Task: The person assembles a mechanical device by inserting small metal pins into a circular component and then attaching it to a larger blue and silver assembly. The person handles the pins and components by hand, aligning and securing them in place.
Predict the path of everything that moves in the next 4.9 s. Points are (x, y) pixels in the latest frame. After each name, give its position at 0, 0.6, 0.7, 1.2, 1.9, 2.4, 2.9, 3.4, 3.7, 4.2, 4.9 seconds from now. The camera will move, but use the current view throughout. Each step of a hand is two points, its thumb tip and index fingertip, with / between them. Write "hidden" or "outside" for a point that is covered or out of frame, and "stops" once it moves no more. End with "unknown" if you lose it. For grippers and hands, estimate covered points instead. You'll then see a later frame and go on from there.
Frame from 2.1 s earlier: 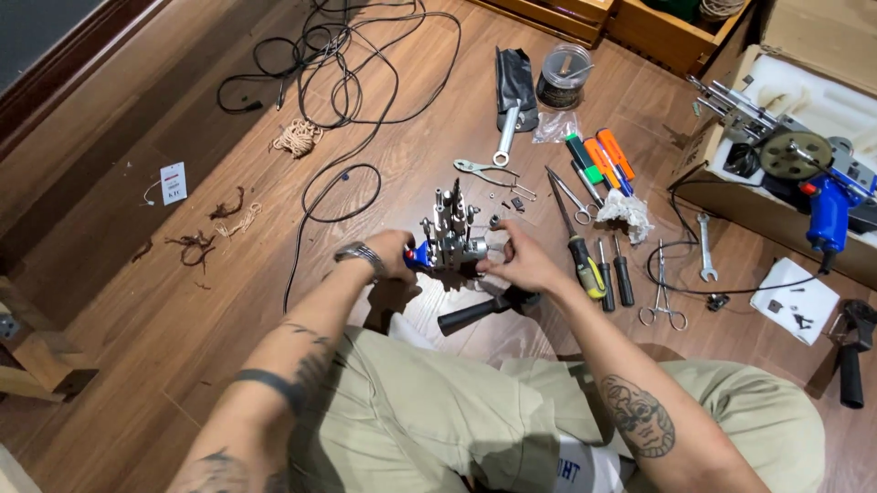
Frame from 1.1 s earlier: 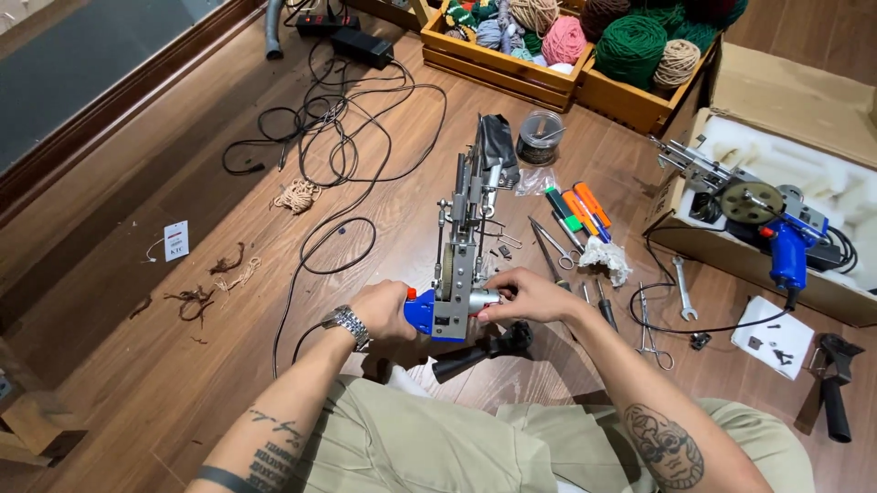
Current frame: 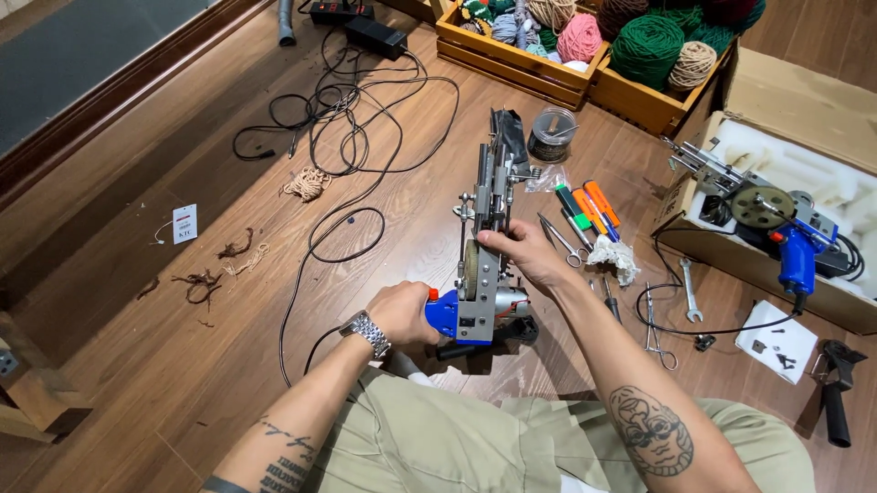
right hand: (473, 237)/(484, 242) (480, 261)/(490, 264) (467, 275)/(478, 267) (491, 260)/(496, 263) (471, 291)/(474, 270) (480, 293)/(481, 267) (478, 287)/(491, 272) (474, 296)/(487, 275) (470, 279)/(481, 266) (479, 295)/(482, 269) (481, 304)/(483, 258)

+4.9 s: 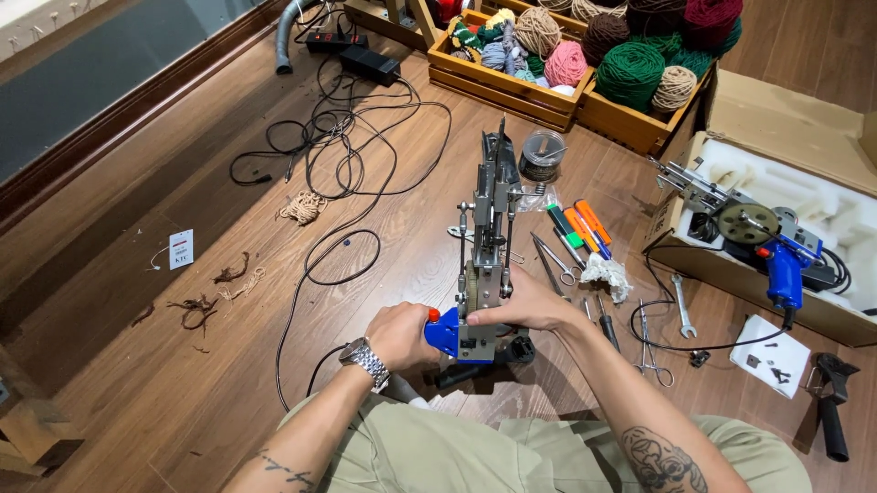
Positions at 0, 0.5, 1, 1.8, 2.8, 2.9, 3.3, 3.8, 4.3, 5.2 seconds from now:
right hand: (475, 325)/(476, 278) (477, 326)/(482, 282) (471, 325)/(481, 291) (471, 295)/(485, 303) (468, 310)/(480, 297) (471, 307)/(485, 300) (469, 297)/(483, 301) (465, 310)/(479, 291) (476, 312)/(477, 286) (479, 315)/(494, 304)

